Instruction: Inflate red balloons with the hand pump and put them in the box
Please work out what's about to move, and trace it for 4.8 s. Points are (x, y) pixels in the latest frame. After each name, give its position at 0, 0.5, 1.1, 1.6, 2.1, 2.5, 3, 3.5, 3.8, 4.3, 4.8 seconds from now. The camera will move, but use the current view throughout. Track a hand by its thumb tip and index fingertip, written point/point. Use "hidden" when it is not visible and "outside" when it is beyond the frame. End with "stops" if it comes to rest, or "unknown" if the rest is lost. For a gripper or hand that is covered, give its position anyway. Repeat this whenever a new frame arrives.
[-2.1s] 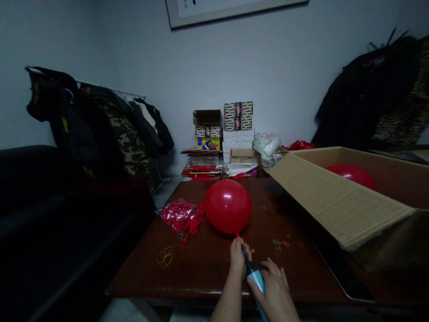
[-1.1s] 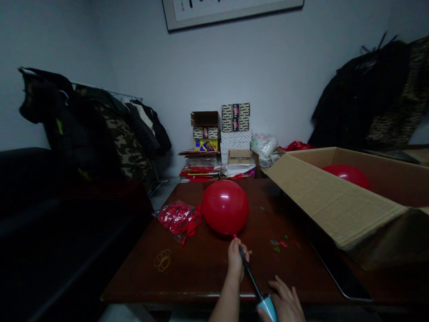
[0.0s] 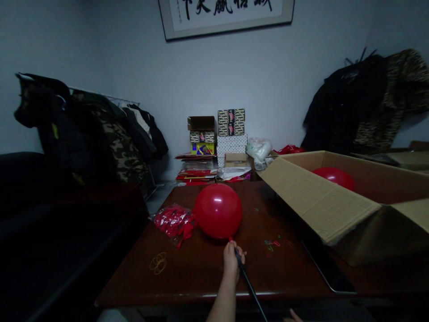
blue and black hand pump: (257, 301) (256, 300) (251, 289) (256, 300) (248, 281) (255, 297) (256, 302) (247, 280) (247, 281) (257, 302) (255, 296)

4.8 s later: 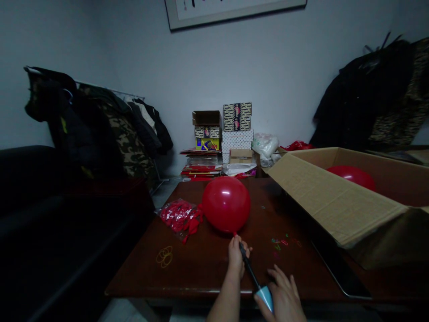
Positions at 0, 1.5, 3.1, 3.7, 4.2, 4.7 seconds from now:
blue and black hand pump: (263, 294) (265, 296) (265, 291) (251, 271) (266, 301) (260, 290)
right hand: (259, 297)/(264, 288) (258, 294)/(262, 286) (260, 293)/(264, 287) (247, 268)/(252, 260) unknown

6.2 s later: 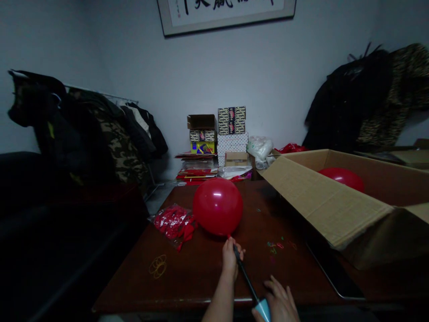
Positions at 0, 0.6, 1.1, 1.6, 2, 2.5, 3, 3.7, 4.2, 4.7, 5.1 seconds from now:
blue and black hand pump: (260, 306) (247, 283) (258, 303) (255, 295) (247, 279) (261, 308) (260, 307) (250, 285) (259, 306) (252, 291) (247, 281)
right hand: (254, 306)/(260, 294) (245, 283)/(249, 273) unknown

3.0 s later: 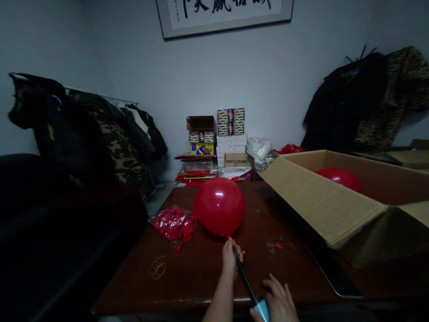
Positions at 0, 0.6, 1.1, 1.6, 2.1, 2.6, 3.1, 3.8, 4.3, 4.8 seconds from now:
blue and black hand pump: (259, 306) (249, 285) (258, 306) (251, 290) (247, 281) (258, 307) (255, 302) (245, 277) (257, 308) (258, 306)
right hand: (257, 309)/(261, 301) (246, 287)/(251, 276) unknown

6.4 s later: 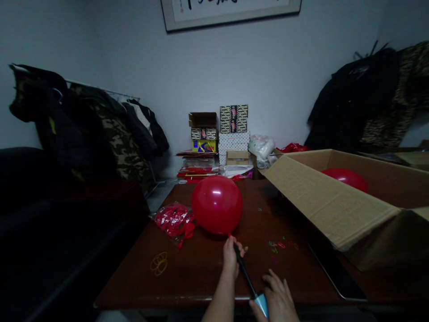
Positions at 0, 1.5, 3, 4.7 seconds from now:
blue and black hand pump: (260, 301) (260, 304) (262, 304) (264, 310)

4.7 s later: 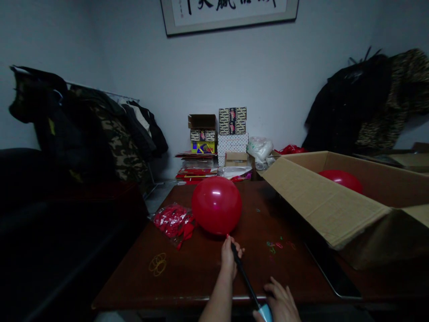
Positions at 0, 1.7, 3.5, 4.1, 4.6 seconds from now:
blue and black hand pump: (261, 309) (261, 311) (260, 312) (245, 275) (259, 307)

